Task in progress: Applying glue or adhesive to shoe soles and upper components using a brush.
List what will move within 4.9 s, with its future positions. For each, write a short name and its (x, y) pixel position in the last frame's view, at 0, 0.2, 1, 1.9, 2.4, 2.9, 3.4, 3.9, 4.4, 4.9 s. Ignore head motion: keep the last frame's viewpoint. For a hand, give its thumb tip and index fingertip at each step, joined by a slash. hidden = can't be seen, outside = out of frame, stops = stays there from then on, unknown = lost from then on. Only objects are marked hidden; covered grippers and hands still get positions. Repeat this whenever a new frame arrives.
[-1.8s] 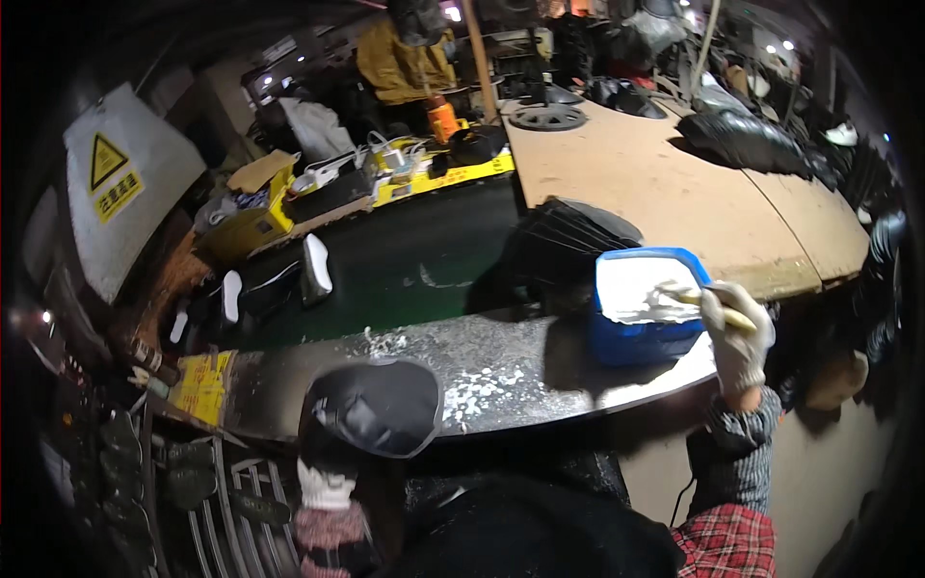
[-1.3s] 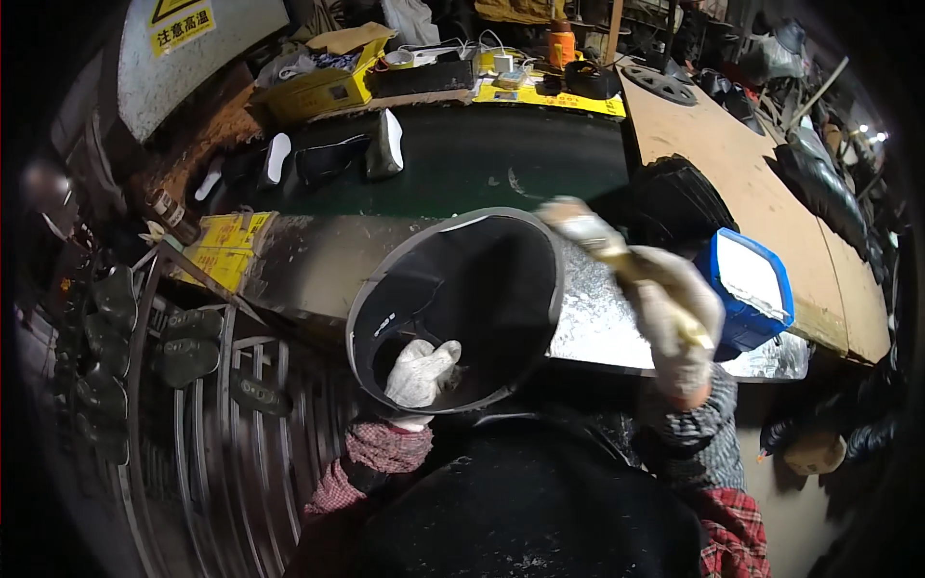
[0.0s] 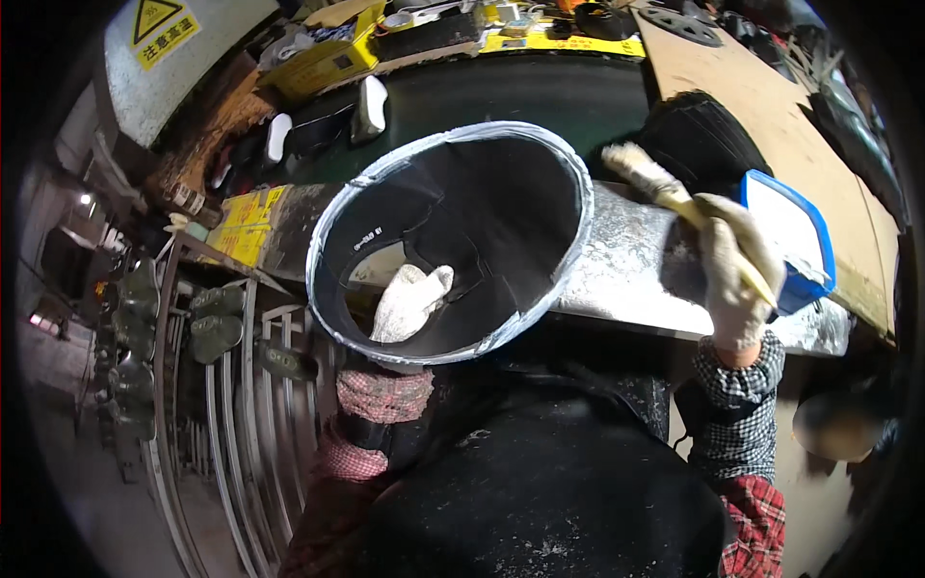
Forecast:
wooden-handled glue brush: (679, 204) (631, 257) (599, 234) (608, 222) (832, 262) (529, 305) (505, 190) (462, 370) (554, 258) (544, 255)
black rubber shoe upper: (451, 238) (458, 235) (378, 109) stops
olive shoe with white sole: (286, 363) (286, 363) (286, 363) (324, 367) (463, 274) (466, 308) (484, 314) (494, 281) (492, 319) (417, 222)
left hand: (437, 258)/(444, 255) (444, 267)/(457, 255) (349, 387)/(356, 392) (287, 421)/(342, 361) (405, 291)/(486, 264) (402, 328)/(463, 324) (410, 324)/(466, 328) (410, 305)/(466, 303) (403, 331)/(457, 330) (363, 234)/(395, 245)
right hand: (708, 232)/(697, 211) (660, 275)/(654, 259) (636, 241)/(634, 226) (633, 245)/(637, 225) (843, 249)/(838, 253) (561, 311)/(559, 278) (519, 191)/(520, 195) (488, 355)/(484, 343) (576, 249)/(572, 246) (570, 300)/(559, 264)

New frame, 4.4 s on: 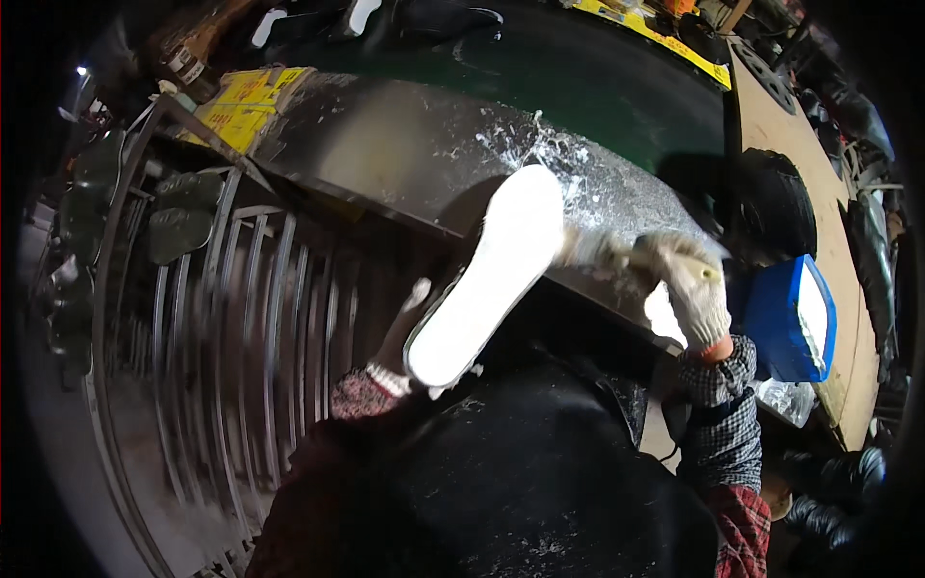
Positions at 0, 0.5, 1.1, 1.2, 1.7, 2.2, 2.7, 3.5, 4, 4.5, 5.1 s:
wooden-handled glue brush: (624, 253) (654, 259) (817, 377) (845, 374) (822, 382) (640, 145) (475, 244) (725, 259) (693, 289) (641, 265) (713, 274)
olive shoe with white sole: (487, 277) (425, 155) (428, 29) stops
black rubber shoe upper: hidden hidden hidden (691, 177) (381, 241) (449, 205) (529, 170) (496, 200) (478, 23) stops
olive shoe with white sole: (188, 192) (188, 192) (188, 192) (188, 192) (188, 192) (188, 192) (188, 192) (188, 192) (188, 192) (168, 195) (281, 251)
left hand: (414, 276)/(479, 290) (398, 150)/(427, 173) (710, 151)/(720, 166) (715, 140)/(719, 144) (370, 260)/(394, 240) (457, 225)/(459, 197) (506, 208)/(509, 218) (525, 192)/(531, 194) (539, 107)/(515, 87) (185, 158)/(174, 194) (234, 344)/(280, 268)
right hand: (655, 255)/(642, 247) (659, 311)/(671, 276) (816, 407)/(823, 389) (837, 396)/(845, 381) (830, 386)/(826, 387) (655, 176)/(646, 157) (455, 304)/(453, 211) (739, 290)/(739, 271) (720, 305)/(710, 292) (676, 277)/(669, 265) (743, 290)/(733, 277)

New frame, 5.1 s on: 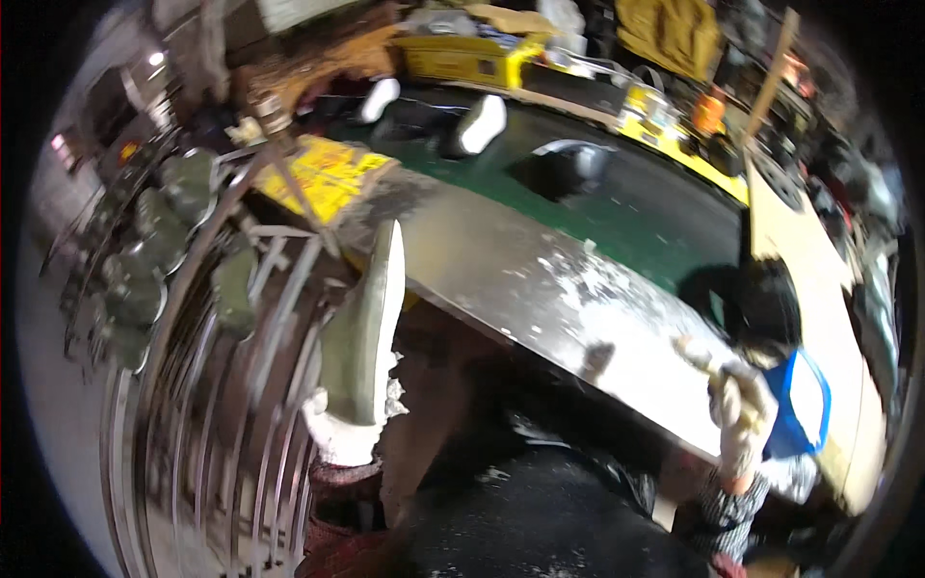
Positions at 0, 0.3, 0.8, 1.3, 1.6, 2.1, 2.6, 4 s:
wooden-handled glue brush: (717, 373) (830, 410) (803, 423) (614, 409) (607, 384) (650, 401) (651, 346) (838, 442)
olive shoe with white sole: (366, 325) (502, 318) (507, 355) (524, 377) (540, 378) (545, 350) (519, 386) (511, 138)
left hand: (314, 394)/(363, 339) (484, 373)/(541, 345) (498, 379)/(539, 418) (478, 379)/(533, 401) (493, 372)/(543, 389) (505, 359)/(551, 376) (470, 382)/(514, 395) (727, 246)/(724, 255)
right hand: (740, 383)/(733, 374) (844, 408)/(836, 407) (812, 423)/(807, 415) (660, 372)/(647, 372) (622, 375)/(621, 367) (666, 421)/(656, 396) (658, 376)/(660, 349) (835, 459)/(839, 447)

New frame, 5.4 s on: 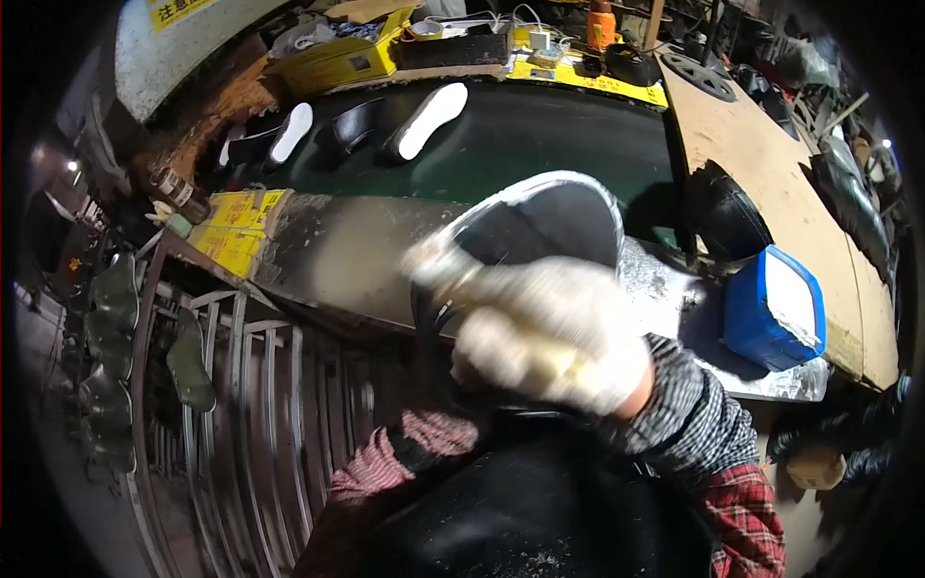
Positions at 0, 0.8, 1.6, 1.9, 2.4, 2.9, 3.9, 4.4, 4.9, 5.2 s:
wooden-handled glue brush: (484, 303) (699, 317) (662, 347) (618, 339) (629, 360) (824, 314) (614, 265) (568, 371) (564, 390) (569, 309)
black rubber shoe upper: (520, 253) (507, 298) (450, 129) stops
olive shoe with white sole: (189, 361) (189, 361) (189, 361) (189, 361) (195, 347) (495, 303) (498, 357) (504, 339) (495, 350) (475, 361)
left hand: (499, 323)/(510, 330) (499, 317)/(510, 328) (425, 241)/(422, 221) (182, 397)/(175, 396) (185, 387)/(203, 370) (397, 344)/(467, 345) (430, 375)/(495, 379) (450, 356)/(507, 372) (439, 366)/(493, 375) (409, 373)/(472, 374)
right hand: (500, 338)/(486, 294) (708, 330)/(701, 333) (679, 353)/(678, 345) (641, 339)/(636, 331) (650, 363)/(648, 354) (830, 310)/(824, 312) (612, 277)/(604, 271) (581, 370)/(573, 365) (604, 367)/(589, 357) (593, 331)/(580, 306)

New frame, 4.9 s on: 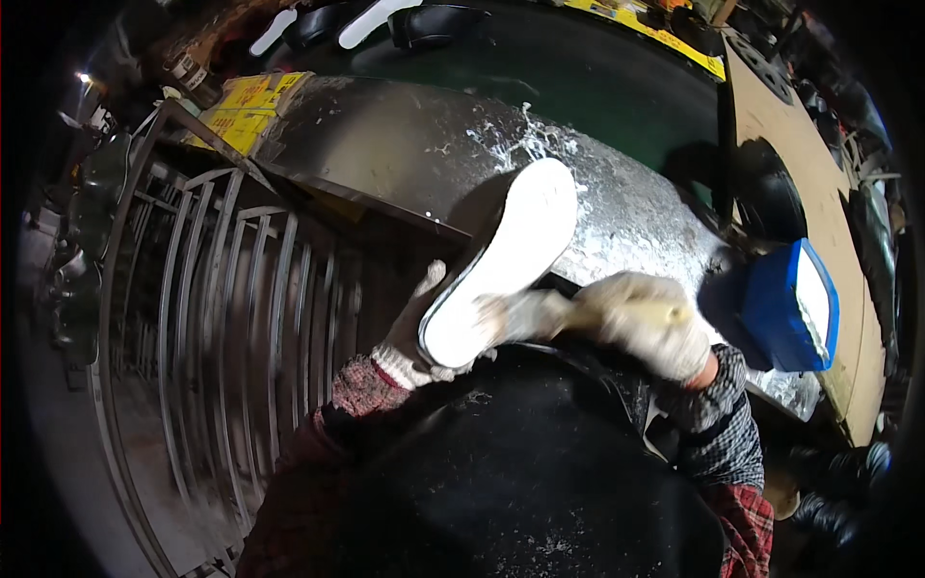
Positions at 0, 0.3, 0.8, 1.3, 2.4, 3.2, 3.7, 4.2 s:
wooden-handled glue brush: (575, 314) (599, 224) (832, 281) (835, 411) (784, 289) (838, 341) (670, 224) (626, 145)
olive shoe with white sole: (500, 264) (476, 274) (386, 17) stops
stack of black rubber uppers: (766, 192) (766, 192) (766, 192) (778, 202) (319, 111) (320, 125) stops
black rubber shoe upper: hidden hidden hidden hidden hidden (496, 159) (515, 248) (537, 216)
left hand: (439, 265)/(496, 286) (405, 266)/(474, 278) (483, 89)/(507, 110) (749, 139)/(759, 149) (267, 88)/(262, 84) (500, 195)/(513, 189) (521, 264)/(526, 268) (542, 222)/(559, 211)
right hand: (624, 298)/(609, 284) (619, 255)/(613, 223) (812, 337)/(832, 315) (812, 437)/(825, 425) (789, 322)/(786, 296) (846, 341)/(839, 344) (689, 261)/(700, 220) (652, 176)/(631, 152)

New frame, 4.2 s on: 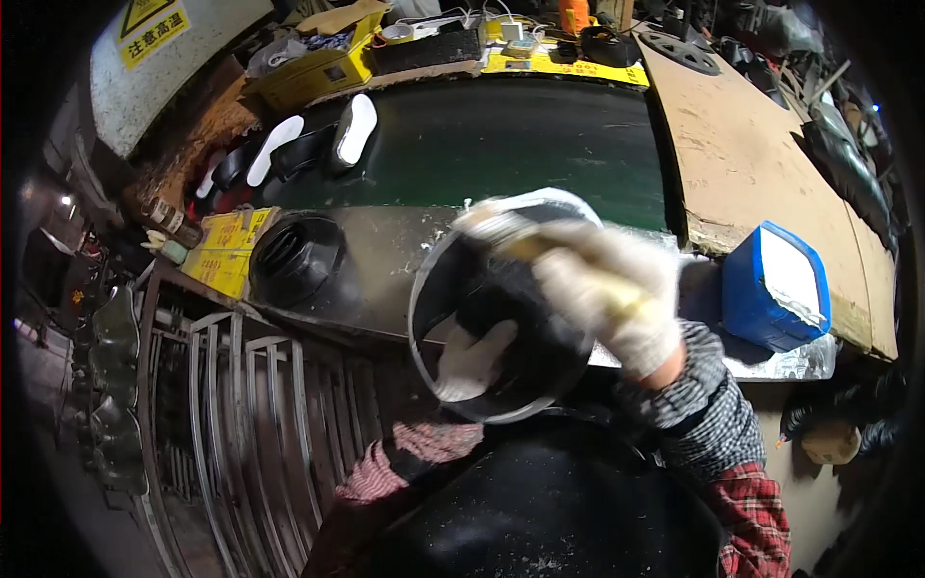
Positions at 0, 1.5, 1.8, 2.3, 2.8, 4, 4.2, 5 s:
wooden-handled glue brush: (538, 250) (679, 326) (637, 307) (646, 342) (700, 357) (828, 314) (835, 322) (498, 391)
black rubber shoe upper: (503, 306) (329, 163) stops
olive shoe with white sole: hidden (117, 316) (117, 316) (104, 302) (364, 286) (364, 312) (436, 323) (458, 361)
left hand: (505, 316)/(517, 301) (442, 183)/(438, 173) (127, 303)/(107, 309) (91, 337)/(99, 310) (298, 334)/(340, 306) (327, 348)/(353, 326) (360, 357)/(417, 350) (424, 402)/(458, 385)
right hand: (565, 274)/(547, 250) (707, 333)/(699, 321) (664, 304)/(657, 295) (669, 345)/(665, 341) (725, 360)/(717, 351) (846, 323)/(843, 309) (855, 328)/(847, 316) (526, 345)/(516, 332)

